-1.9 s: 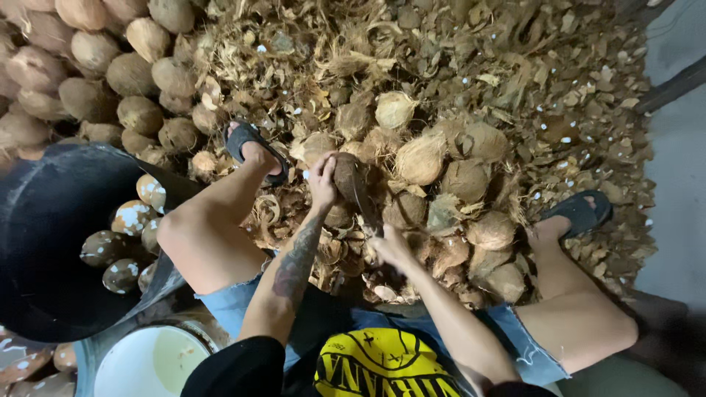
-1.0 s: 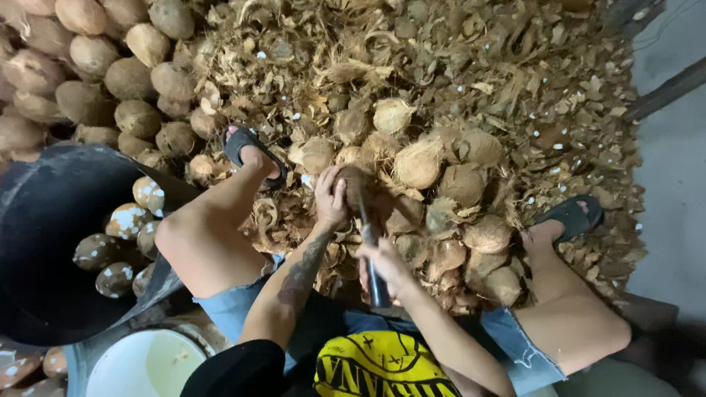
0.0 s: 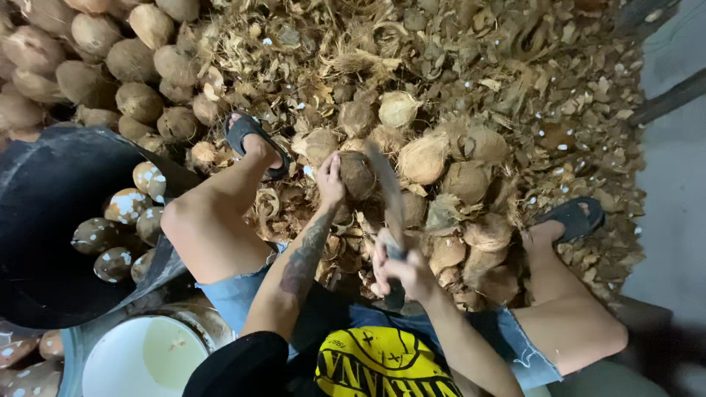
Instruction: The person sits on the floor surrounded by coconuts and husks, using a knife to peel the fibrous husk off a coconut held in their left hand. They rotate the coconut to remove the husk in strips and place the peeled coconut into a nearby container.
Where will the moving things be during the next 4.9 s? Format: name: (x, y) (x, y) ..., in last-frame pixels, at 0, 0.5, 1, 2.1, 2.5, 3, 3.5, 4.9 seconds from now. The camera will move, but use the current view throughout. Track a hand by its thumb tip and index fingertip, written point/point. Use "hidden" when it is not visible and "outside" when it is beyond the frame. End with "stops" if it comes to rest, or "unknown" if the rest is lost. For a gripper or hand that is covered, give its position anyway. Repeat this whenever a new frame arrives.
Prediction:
large knife with dark handle: (392, 215) (382, 220) (395, 224) (424, 217) (420, 213) (455, 275) (429, 202) (373, 216)
left hand: (337, 155)/(343, 148) (337, 154)/(345, 148) (341, 161)/(347, 150) (349, 161)/(341, 142) (353, 164)/(350, 143) (343, 157)/(347, 143) (340, 153)/(345, 140) (342, 159)/(340, 141)
right hand: (378, 277)/(382, 270) (381, 265)/(383, 267) (387, 246)/(386, 246) (403, 260)/(406, 260) (398, 262)/(399, 265) (397, 253)/(401, 247) (394, 258)/(408, 264) (364, 249)/(373, 256)

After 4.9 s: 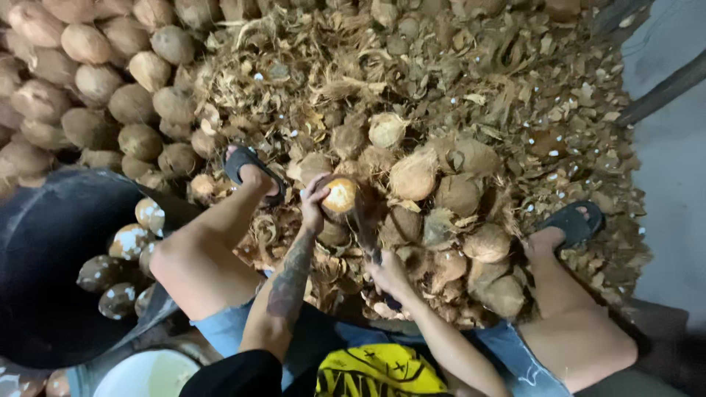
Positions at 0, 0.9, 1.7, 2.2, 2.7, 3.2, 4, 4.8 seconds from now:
brown coconut with chipped shell: (339, 197) (344, 196) (346, 196) (348, 197) (351, 195) (349, 195) (355, 196) (354, 198)
large knife with dark handle: (368, 237) (372, 236) (370, 237) (369, 241) (470, 230) (381, 233) (395, 231) (413, 282)
left hand: (333, 184)/(331, 167) (331, 179)/(335, 167) (338, 174)/(335, 167) (353, 182)/(345, 173) (337, 176)/(336, 176) (340, 175)/(339, 175) stops
right hand: (362, 271)/(371, 277) (365, 269)/(372, 286) (363, 269)/(368, 282) (366, 274)/(369, 276) (404, 287)/(414, 290) (384, 273)/(387, 278) (392, 269)/(393, 275) (387, 271)/(393, 277)

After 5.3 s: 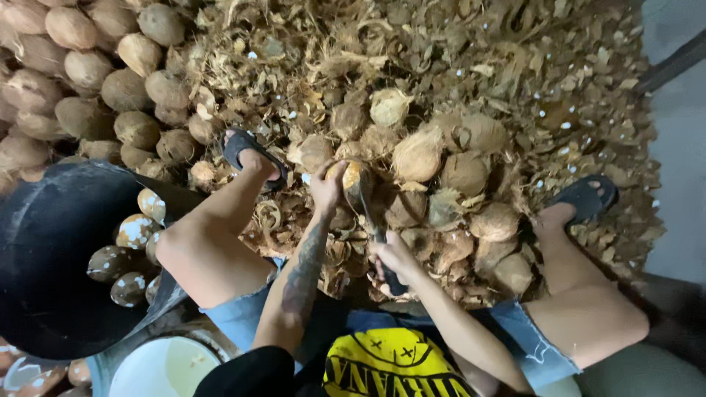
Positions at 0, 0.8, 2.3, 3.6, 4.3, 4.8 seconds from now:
large knife with dark handle: (373, 221) (375, 222) (373, 218) (420, 258) (374, 218) (373, 224)
left hand: (350, 162)/(339, 160) (337, 156)/(333, 162) (349, 163)/(336, 153) (335, 157)/(342, 171) (346, 165)/(348, 163) (337, 153)/(333, 155)
right hand: (369, 255)/(372, 259) (376, 265)/(378, 265) (370, 257)/(373, 259) (384, 259)/(390, 255) (370, 256)/(375, 263) (366, 243)/(372, 251)

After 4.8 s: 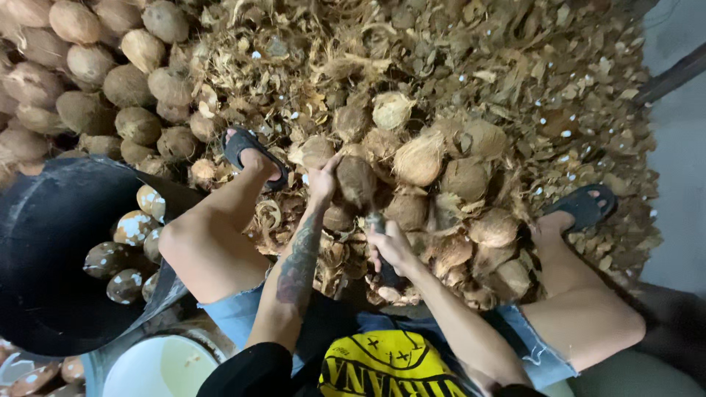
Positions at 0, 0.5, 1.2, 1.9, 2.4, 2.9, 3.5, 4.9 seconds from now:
large knife with dark handle: (375, 226) (374, 226) (376, 227) (386, 213) (390, 223) (420, 264) (410, 230) (379, 211)
left hand: (341, 154)/(337, 157) (327, 153)/(331, 161) (324, 153)/(330, 160) (324, 160)/(324, 164) (324, 158)/(325, 164) (332, 168)/(323, 167) (331, 162)/(328, 163) (330, 155)/(332, 160)
right hand: (368, 245)/(373, 253) (368, 249)/(371, 250) (374, 259)/(385, 244) (383, 254)/(385, 266) (382, 250)/(386, 243) (384, 251)/(388, 252) (382, 260)/(386, 271) (380, 254)/(385, 262)

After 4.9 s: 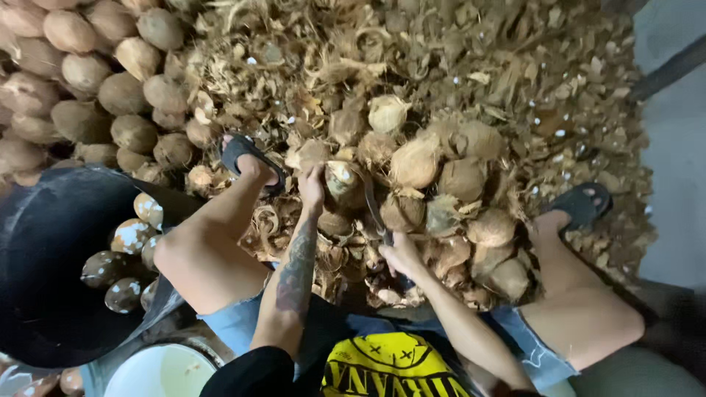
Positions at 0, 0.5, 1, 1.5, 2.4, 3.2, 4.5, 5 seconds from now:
large knife with dark handle: (376, 218) (374, 226) (449, 229) (388, 238) (395, 206) (385, 216) (365, 214) (396, 196)
right hand: (378, 261)/(383, 269) (369, 252)/(378, 251) (379, 246)/(390, 243) (379, 253)/(384, 260) (383, 247)/(388, 252) (384, 255)/(384, 269) (370, 248)/(374, 238) (385, 245)/(390, 253)

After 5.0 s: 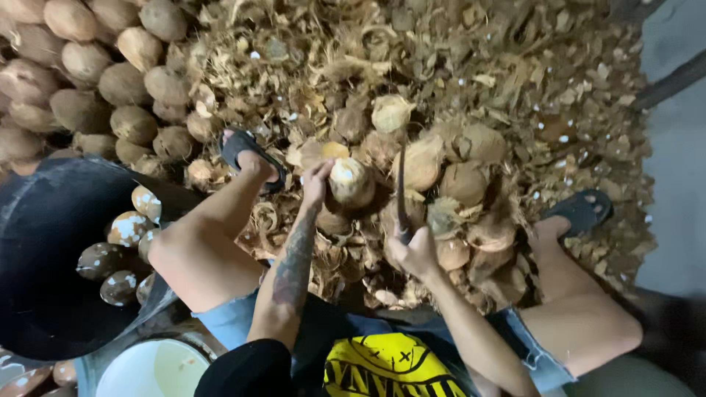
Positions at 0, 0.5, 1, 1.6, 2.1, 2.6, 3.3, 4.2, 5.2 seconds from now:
large knife with dark handle: (402, 198) (391, 231) (472, 291) (376, 209) (375, 182) (375, 216) (388, 234) (398, 215) (407, 239)
right hand: (387, 247)/(392, 256) (385, 257)/(388, 260) (390, 256)/(396, 259) (359, 203)/(365, 205) (365, 219)/(367, 223) (374, 248)/(375, 255) (384, 248)/(384, 256) (385, 252)/(389, 257) (419, 266)/(400, 274)

